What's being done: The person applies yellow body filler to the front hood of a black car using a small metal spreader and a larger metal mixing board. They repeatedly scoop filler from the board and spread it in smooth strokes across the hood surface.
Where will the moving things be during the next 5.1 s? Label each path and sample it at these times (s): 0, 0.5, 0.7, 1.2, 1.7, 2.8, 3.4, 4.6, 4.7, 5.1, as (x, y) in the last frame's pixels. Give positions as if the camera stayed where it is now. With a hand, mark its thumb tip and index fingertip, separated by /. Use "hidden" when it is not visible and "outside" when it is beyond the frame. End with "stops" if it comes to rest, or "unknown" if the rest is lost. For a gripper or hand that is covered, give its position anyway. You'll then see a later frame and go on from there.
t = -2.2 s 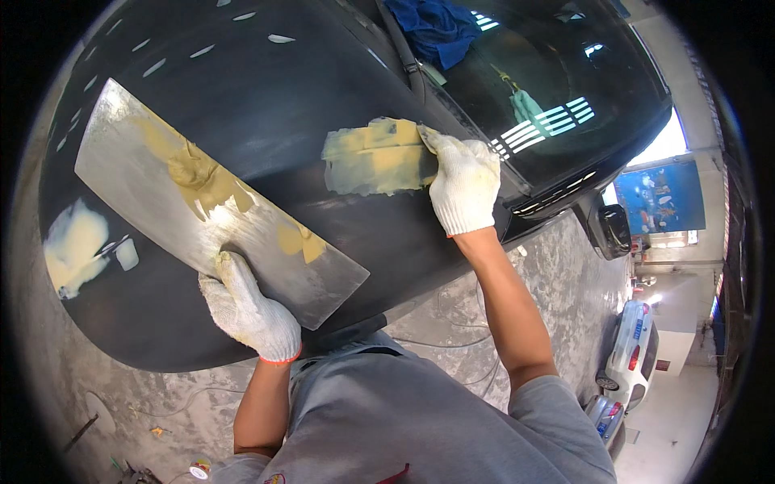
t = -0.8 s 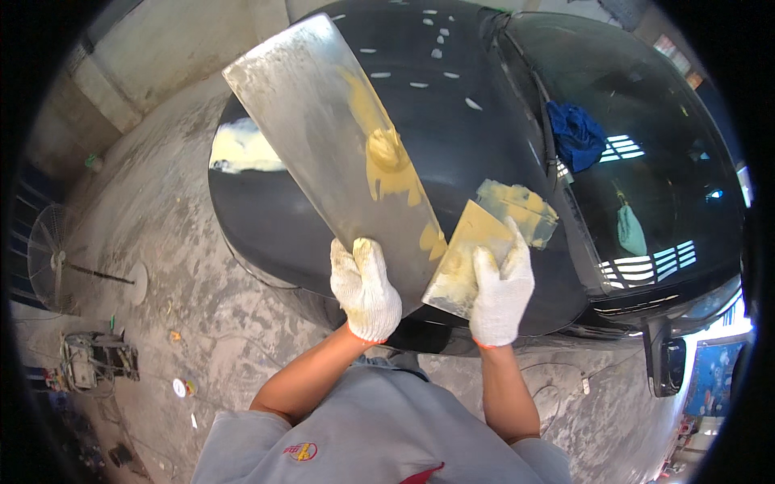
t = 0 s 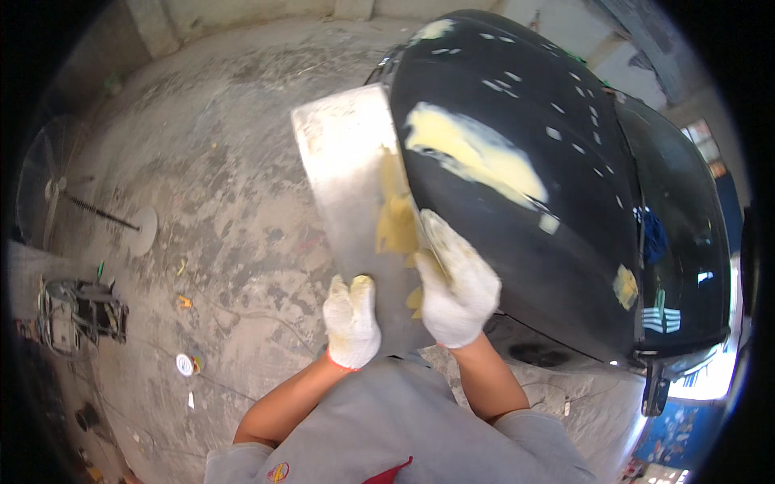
large metal mixing board: (369, 212) (235, 96) (237, 78) (267, 37) (282, 14) outside outside outside outside outside
small metal spreader: (434, 252) (331, 122) (284, 52) (267, 21) (275, 11) outside outside outside outside outside
left hand: (360, 280)/(362, 287) (223, 138)/(231, 145) (223, 101)/(229, 110) (249, 53)/(249, 66) (256, 31)/(256, 35) outside outside outside outside outside
right hand: (423, 249)/(434, 218) (340, 111)/(341, 104) (295, 63)/(288, 42) (274, 34)/(270, 19) (275, 23)/(275, 7) outside outside outside outside outside

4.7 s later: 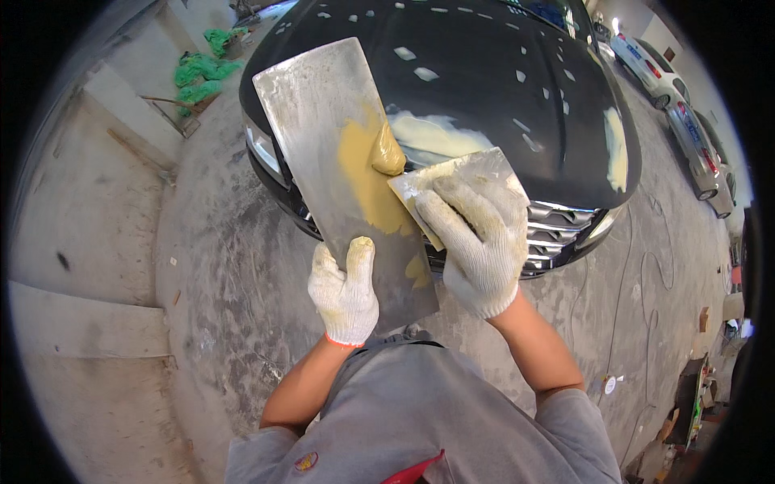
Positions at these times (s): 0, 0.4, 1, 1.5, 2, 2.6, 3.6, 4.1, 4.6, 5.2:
large metal mixing board: (348, 181) (348, 156) (277, 141) (278, 159) (277, 167) (283, 150) (281, 116) (286, 113) (293, 108) (299, 106)
small metal spreader: (455, 194) (399, 208) (416, 98) (400, 115) (395, 114) (396, 126) (398, 99) (403, 102) (407, 132) (402, 158)
left hand: (361, 241)/(354, 233) (345, 200)/(343, 215) (263, 152)/(271, 163) (262, 166)/(274, 179) (261, 176)/(275, 190) (266, 155)/(279, 168) (266, 123)/(276, 132) (271, 119)/(280, 134) (273, 111)/(282, 122) (278, 110)/(287, 123)
right hand: (442, 236)/(420, 198) (416, 234)/(393, 205) (428, 115)/(408, 91) (405, 144)/(383, 132) (401, 143)/(378, 133) (397, 155)/(378, 145) (409, 106)/(396, 93) (411, 110)/(399, 97) (396, 146)/(384, 128) (385, 177)/(377, 152)

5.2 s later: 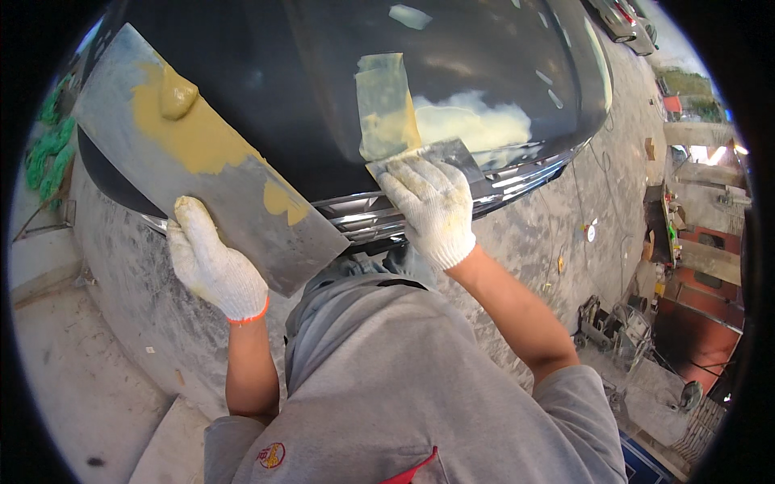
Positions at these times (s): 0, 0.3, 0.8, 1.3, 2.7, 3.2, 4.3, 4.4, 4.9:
large metal mixing board: (203, 161) (207, 164) (209, 154) (222, 128) (252, 120) (280, 112) (313, 114) (315, 113) (361, 109)
small metal spreader: (424, 169) (430, 78) (418, 81) (433, 146) (464, 99) (466, 157) (496, 105) (497, 110) (500, 172)
left hand: (178, 201)/(199, 199) (190, 202)/(210, 198) (190, 191)/(212, 187) (197, 164)/(219, 167) (228, 157)/(246, 167) (254, 142)/(266, 155) (295, 152)/(303, 162) (298, 150)/(304, 160) (338, 144)/(339, 154)
right hand: (406, 203)/(380, 171) (444, 92)/(420, 65) (421, 97)/(394, 73) (403, 174)/(393, 145) (449, 115)/(427, 89) (436, 185)/(428, 159) (481, 115)/(462, 94) (482, 121)/(463, 99) (476, 193)/(470, 168)

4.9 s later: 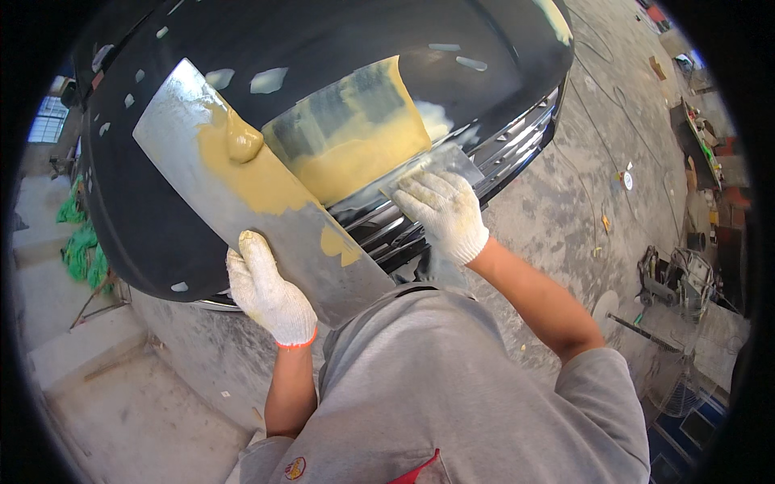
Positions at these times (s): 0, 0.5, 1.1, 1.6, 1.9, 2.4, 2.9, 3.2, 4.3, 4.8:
large metal mixing board: (254, 197) (254, 230) (270, 199) (277, 199) (280, 215) (302, 182) (350, 139) (337, 107) (329, 125) (168, 259)
small metal spreader: (431, 177) (397, 68) (440, 129) (459, 99) (408, 64) (466, 116) (499, 140) (503, 145) (497, 136) (317, 150)
left hand: (241, 237)/(257, 236) (250, 267)/(268, 258) (261, 237)/(277, 235) (272, 240)/(285, 238) (279, 251)/(295, 250) (298, 219)/(310, 221) (360, 177)/(354, 182) (338, 142)/(354, 145) (339, 162)/(332, 163) (167, 285)/(189, 282)
right hand: (415, 208)/(394, 189) (407, 72)/(376, 62) (432, 157)/(403, 139) (453, 118)/(428, 100) (419, 73)/(391, 63) (459, 144)/(431, 128) (495, 161)/(488, 130) (511, 161)/(485, 133) (496, 170)/(482, 137) (331, 168)/(293, 156)

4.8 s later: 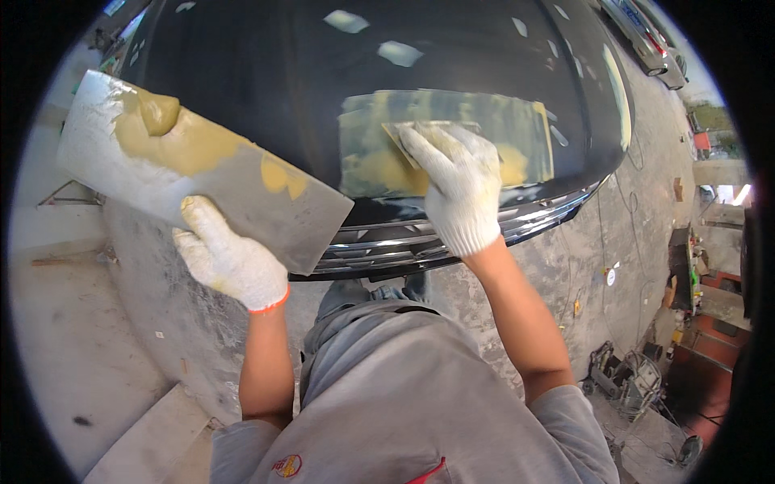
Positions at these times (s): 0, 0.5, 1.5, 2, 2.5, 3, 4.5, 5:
large metal mixing board: (200, 169) (187, 180) (226, 159) (227, 176) (241, 167) (244, 163) (366, 161) (294, 118)
small metal spreader: (426, 142) (379, 118) (402, 213) (402, 105) (422, 175) (442, 160) (445, 209) (497, 135)
left hand: (190, 198)/(209, 207) (178, 211)/(200, 208) (207, 187)/(220, 185) (218, 213)/(231, 207) (226, 202)/(238, 194) (226, 203)/(244, 198) (345, 223)/(348, 212) (270, 163)/(300, 166)
right hand: (427, 165)/(403, 135) (398, 133)/(368, 108) (378, 237)/(368, 213) (427, 118)/(395, 92) (410, 200)/(387, 171) (443, 180)/(427, 153) (418, 248)/(429, 201) (509, 161)/(491, 128)

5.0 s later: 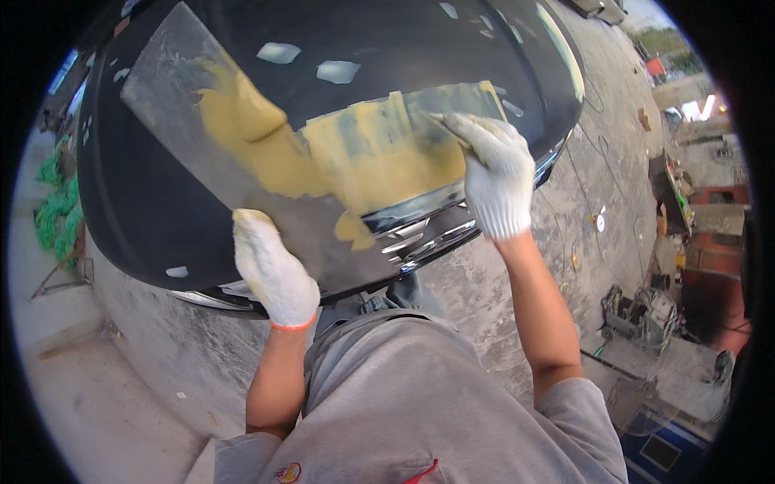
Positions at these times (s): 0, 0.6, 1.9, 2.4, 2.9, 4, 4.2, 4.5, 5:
large metal mixing board: (254, 163) (260, 215) (278, 217) (300, 190) (319, 187) (348, 180) (347, 188) (351, 190) (391, 157)
small metal spreader: (451, 127) (425, 103) (438, 99) (453, 162) (475, 118) (493, 132) (462, 94) (463, 112) (508, 171)
left hand: (244, 213)/(272, 206) (237, 232)/(289, 245) (257, 232)/(298, 249) (272, 202)/(319, 220) (291, 202)/(331, 220) (323, 196)/(360, 221) (324, 208)/(361, 231) (327, 208)/(366, 230) (366, 178)/(396, 199)
right hand: (468, 148)/(443, 122) (447, 113)/(418, 96) (449, 108)/(422, 90) (448, 190)/(429, 170) (483, 133)/(463, 112) (498, 142)/(486, 128) (477, 103)/(456, 87) (482, 118)/(458, 110) (498, 193)/(491, 174)

